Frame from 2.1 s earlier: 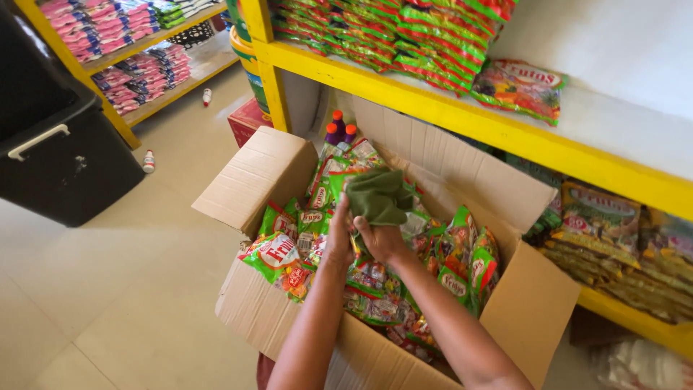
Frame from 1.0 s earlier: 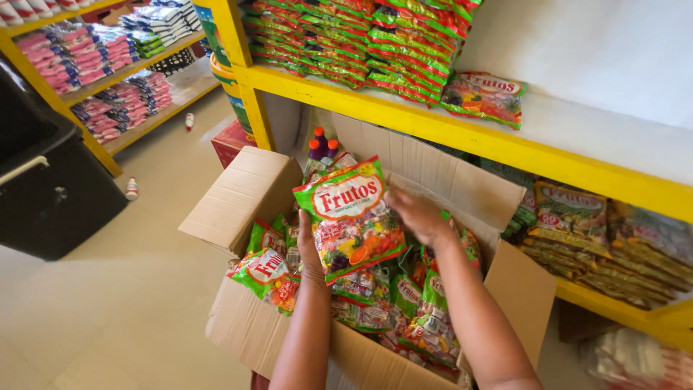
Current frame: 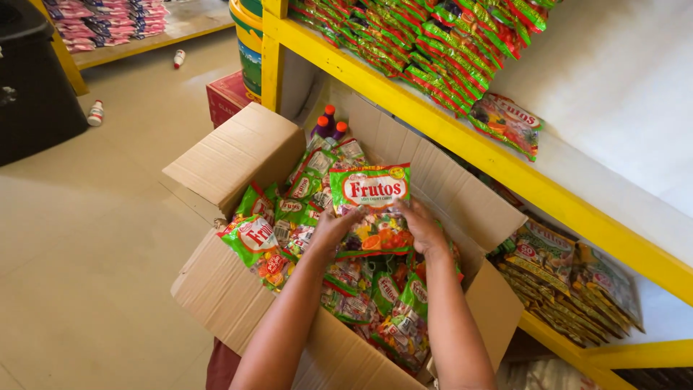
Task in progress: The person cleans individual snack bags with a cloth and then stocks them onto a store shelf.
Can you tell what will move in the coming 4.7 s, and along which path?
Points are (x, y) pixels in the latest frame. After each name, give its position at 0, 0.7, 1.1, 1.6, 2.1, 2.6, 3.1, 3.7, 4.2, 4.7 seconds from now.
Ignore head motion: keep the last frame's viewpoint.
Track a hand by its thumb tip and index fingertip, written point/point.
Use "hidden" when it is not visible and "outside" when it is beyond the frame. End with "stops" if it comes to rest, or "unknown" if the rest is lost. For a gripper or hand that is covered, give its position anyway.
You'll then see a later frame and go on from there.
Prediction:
green cloth: hidden hidden hidden hidden (382, 194) hidden hidden hidden (402, 229) (402, 229)
green Frutos candy bag: (371, 210) (377, 227) (385, 227) (399, 231) (406, 241) (412, 231) (410, 216) (427, 210) (599, 130) (576, 114)
left hand: (361, 210)/(360, 208) (349, 198)/(350, 201) (338, 189)/(341, 183) (355, 195)/(355, 192) (359, 199)/(364, 198) (381, 226)/(375, 227) (366, 212)/(366, 214) (368, 216)/(369, 206) (515, 124)/(516, 102) (511, 110)/(525, 105)
right hand: (396, 202)/(388, 196) (394, 214)/(388, 202) (393, 217)/(386, 204) (393, 222)/(388, 203) (404, 205)/(395, 204) (429, 203)/(414, 200) (395, 218)/(390, 205) (404, 215)/(404, 197) (564, 151)/(574, 137) (543, 127)/(549, 130)

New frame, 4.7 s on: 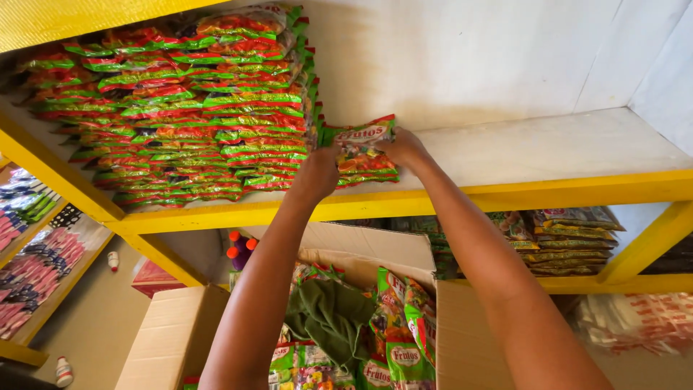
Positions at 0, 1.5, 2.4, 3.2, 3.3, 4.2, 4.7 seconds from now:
green cloth: (328, 316) (320, 316) (309, 321) (260, 347) (282, 312) (241, 340) hidden
green Frutos candy bag: hidden (243, 322) (244, 304) (272, 324) (275, 323) (280, 347) (300, 343)
left hand: (329, 160)/(339, 148) (210, 323)/(208, 311) (253, 309)/(242, 290) (247, 329)/(282, 307) (252, 330)/(285, 309) (245, 332)/(263, 312) (253, 332)/(277, 311)
right hand: (376, 143)/(386, 138) (323, 299)/(314, 286) (312, 292)/(299, 288) (273, 334)/(281, 335) (289, 280)/(289, 285) (261, 379)/(245, 351) (312, 300)/(307, 295)

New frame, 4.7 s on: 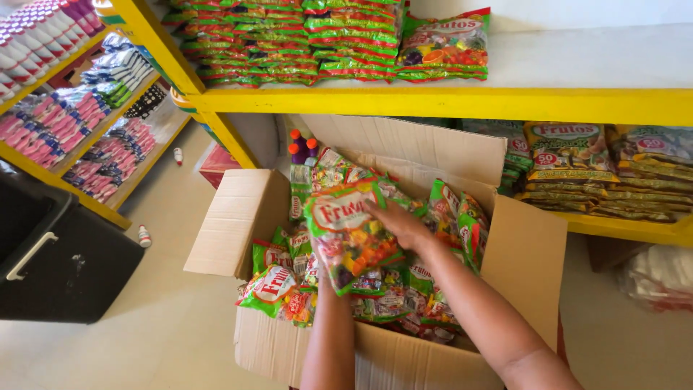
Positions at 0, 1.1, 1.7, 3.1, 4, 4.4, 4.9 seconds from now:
green cloth: hidden (371, 191) hidden (314, 212) (359, 205) (368, 236) (379, 238)
green Frutos candy bag: (353, 232) (373, 242) (372, 230) (320, 226) (329, 214) (324, 207) (351, 213)
left hand: (312, 218)/(333, 206) (339, 216)/(347, 205) (329, 220)/(347, 214) (312, 218)/(335, 213) (308, 221)/(332, 209) (279, 226)/(302, 203) (321, 221)/(324, 216)
right hand: (372, 193)/(366, 191) (389, 197)/(380, 199) (396, 184)/(398, 200) (325, 240)/(313, 218) (354, 209)/(349, 190) (363, 190)/(349, 193) (379, 185)/(376, 176)

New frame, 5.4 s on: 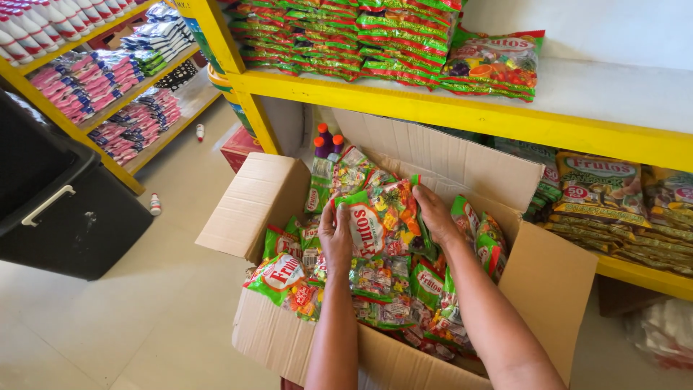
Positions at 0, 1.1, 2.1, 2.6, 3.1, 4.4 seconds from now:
green cloth: (422, 241) (402, 196) (369, 188) (396, 223) (407, 200) (350, 197)
green Frutos candy bag: (379, 221) (362, 226) (360, 228) (353, 217) (344, 213) (333, 204)
left hand: (340, 206)/(349, 207) (313, 214)/(340, 198) (316, 215)/(342, 199) (307, 218)/(339, 192) (330, 212)/(356, 200) (326, 212)/(358, 196)
right hand: (415, 189)/(402, 187) (437, 169)/(406, 171) (363, 195)/(359, 178) (388, 190)/(389, 190) (436, 177)/(422, 188) (349, 231)/(339, 210)

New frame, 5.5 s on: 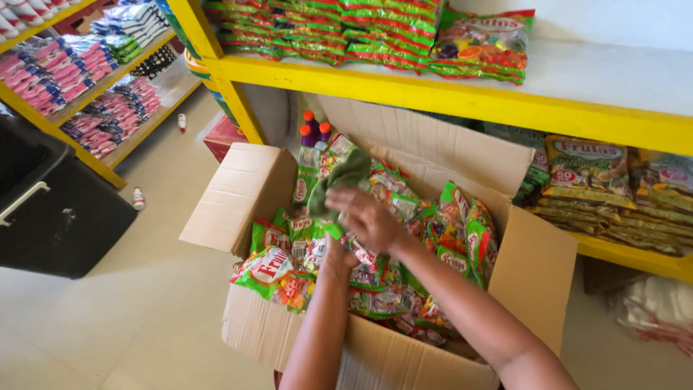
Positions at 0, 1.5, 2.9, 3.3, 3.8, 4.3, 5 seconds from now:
green cloth: (341, 181) (386, 202) (385, 220) (415, 189) (404, 185) (364, 212) (379, 206)
green Frutos candy bag: (346, 227) (341, 227) (329, 215) (378, 228) (371, 247) (375, 254) (364, 239)
left hand: (329, 206)/(359, 201) (325, 203)/(355, 196) (318, 207)/(343, 191) (314, 203)/(349, 183) (350, 210)/(354, 207) (346, 210)/(361, 213) (325, 210)/(337, 207)
right hand: (342, 209)/(331, 196) (387, 195)/(390, 207) (386, 187)/(364, 192) (405, 178)/(401, 178) (423, 167)/(401, 171) (369, 194)/(374, 194) (378, 193)/(381, 183)

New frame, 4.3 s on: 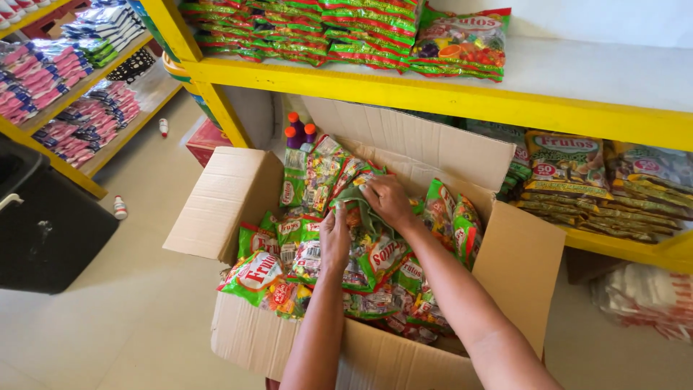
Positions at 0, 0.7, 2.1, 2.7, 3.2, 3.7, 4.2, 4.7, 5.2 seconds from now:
green cloth: (358, 206) (372, 199) (372, 166) (381, 217) (386, 193) (355, 223) (399, 195) (366, 200) (325, 203)
green Frutos candy bag: (370, 247) (359, 233) (346, 227) (335, 212) (361, 230) (369, 248) (366, 234) (359, 238) (333, 239)
left hand: (340, 204)/(355, 207) (319, 205)/(331, 201) (320, 209)/(349, 203) (311, 211)/(335, 192) (340, 208)/(337, 214) (348, 213)/(355, 206) (326, 210)/(345, 217) (319, 207)/(335, 198) (312, 205)/(332, 202)
right hand: (363, 187)/(367, 188) (371, 187)/(373, 177) (380, 168)/(369, 160) (372, 181)/(363, 185) (381, 181)/(377, 174) (351, 209)/(345, 201) (410, 168)/(406, 172) (365, 204)/(362, 207) (335, 214)/(330, 193)

